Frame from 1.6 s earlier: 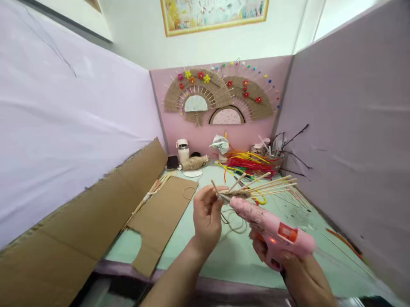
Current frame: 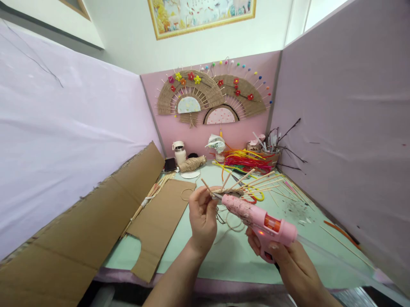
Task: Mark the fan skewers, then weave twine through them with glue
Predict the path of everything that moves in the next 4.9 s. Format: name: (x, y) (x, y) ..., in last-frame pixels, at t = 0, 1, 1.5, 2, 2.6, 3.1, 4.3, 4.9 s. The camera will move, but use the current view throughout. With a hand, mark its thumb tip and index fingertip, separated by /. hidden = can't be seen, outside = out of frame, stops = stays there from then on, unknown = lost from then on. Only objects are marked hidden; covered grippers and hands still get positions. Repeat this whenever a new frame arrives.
pink hot glue gun: (259, 221) (257, 224) (256, 225) (255, 225) (258, 231) hidden (292, 209) (292, 209)
semicircular fan frame with skewers: (225, 190) (228, 194) (227, 194) (226, 195) (223, 196) (209, 184) (214, 187) (216, 187)
left hand: (214, 200)/(207, 188) (214, 199)/(207, 192) (215, 200)/(207, 192) (214, 201)/(206, 194) (211, 201)/(203, 194) (205, 198)/(208, 196) (214, 202)/(220, 201) (221, 210)/(227, 208)

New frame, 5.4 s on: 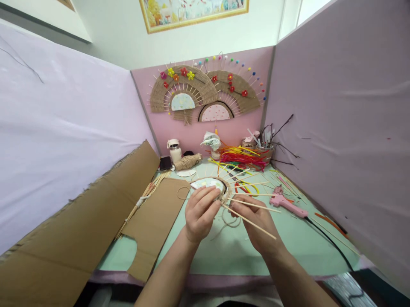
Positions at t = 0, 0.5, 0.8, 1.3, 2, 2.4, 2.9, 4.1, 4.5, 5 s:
semicircular fan frame with skewers: (212, 186) (209, 185) (210, 186) (210, 186) (196, 181) (198, 182) (197, 183) (212, 180) (192, 178) (198, 179)
left hand: (215, 207)/(222, 205) (214, 207)/(219, 204) (214, 208)/(220, 205) (215, 206)/(221, 203) (209, 192)/(216, 190) (213, 195)/(220, 192) (210, 195)/(218, 190) (199, 183)/(204, 185) (188, 179)/(192, 178) (192, 181)/(197, 179)
right hand: (230, 203)/(233, 216) (221, 204)/(229, 216) (222, 202)/(227, 210) (230, 200)/(232, 210) (218, 191)/(219, 190) (221, 190)/(222, 191) (218, 198)/(221, 190) (237, 175)/(230, 176) (216, 180)/(213, 173) (219, 184)/(219, 182)

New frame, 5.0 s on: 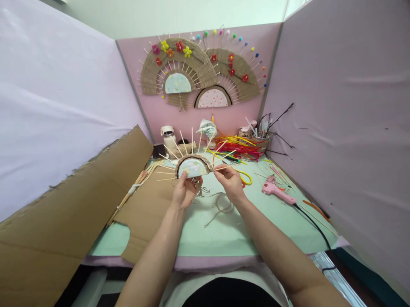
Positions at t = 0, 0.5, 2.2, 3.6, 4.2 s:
semicircular fan frame with skewers: (193, 167) (194, 168) (153, 166) (192, 170) (204, 192)
loose piece of twine: (223, 204) (223, 204) (194, 133) (216, 170) hidden
left hand: (187, 169)/(191, 167) (189, 169)/(193, 167) (149, 168)/(151, 164) (187, 172)/(191, 171) (199, 192)/(206, 195)
right hand: (215, 172)/(215, 170) (215, 172)/(216, 171) (199, 116)/(201, 113) (214, 173)/(214, 169) (249, 156)/(248, 153)

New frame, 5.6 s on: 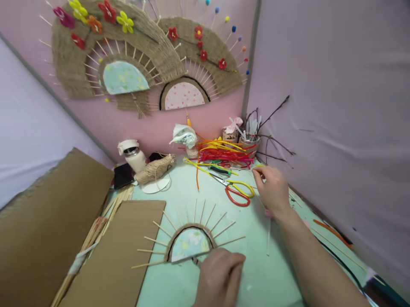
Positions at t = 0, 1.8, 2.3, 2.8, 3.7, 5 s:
red marker pen: hidden hidden hidden (259, 132) (202, 240) (224, 225)
right hand: (255, 170)/(252, 172) (225, 197)/(222, 199) (256, 139)/(256, 137) (259, 134)/(261, 135) (206, 226)/(208, 233) (217, 215)/(218, 216)

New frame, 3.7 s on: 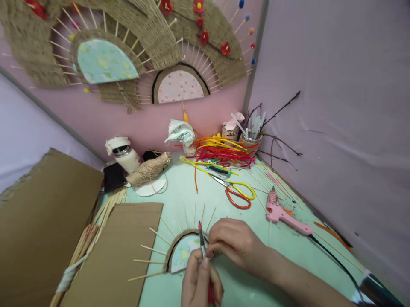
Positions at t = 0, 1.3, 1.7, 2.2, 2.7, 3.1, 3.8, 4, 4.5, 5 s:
semicircular fan frame with skewers: (184, 252) (184, 252) (184, 252) (184, 252) (184, 252) (184, 252) (184, 252) (184, 252) (189, 257) (204, 263)
red marker pen: (204, 253) (226, 233) (226, 235) (224, 235) (231, 219) (223, 238) (225, 237) (225, 240) (211, 259) (228, 229)
clear plastic ruler: hidden hidden (216, 170) (206, 167) (179, 220) (183, 228) (190, 227) (186, 235) (153, 234) (184, 213)
left hand: (206, 254)/(213, 256) (204, 168)/(205, 166) (205, 171)/(204, 168) (195, 162)/(190, 160) (164, 206)/(159, 211) (166, 218)/(164, 218) (175, 225)/(174, 217) (179, 228)/(177, 224) (160, 230)/(157, 223) (188, 218)/(182, 205)
right hand: (210, 242)/(212, 250) (218, 222)/(221, 224) (218, 223)/(220, 227) (219, 224)/(220, 228) (217, 216)/(218, 213) (210, 238)/(210, 235) (209, 238)/(212, 236) (209, 238)/(210, 234) (210, 263)/(199, 256) (220, 233)/(218, 227)

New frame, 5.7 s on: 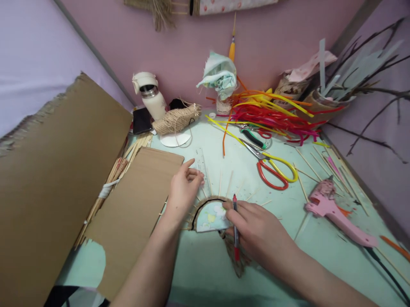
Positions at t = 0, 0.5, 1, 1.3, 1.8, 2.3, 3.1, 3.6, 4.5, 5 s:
left hand: (204, 174)/(195, 160) (205, 178)/(198, 161) (205, 179)/(200, 163) (205, 179)/(201, 164) (205, 181)/(202, 166) (204, 181)/(201, 166) (203, 181)/(202, 168) (204, 181)/(202, 169) stops

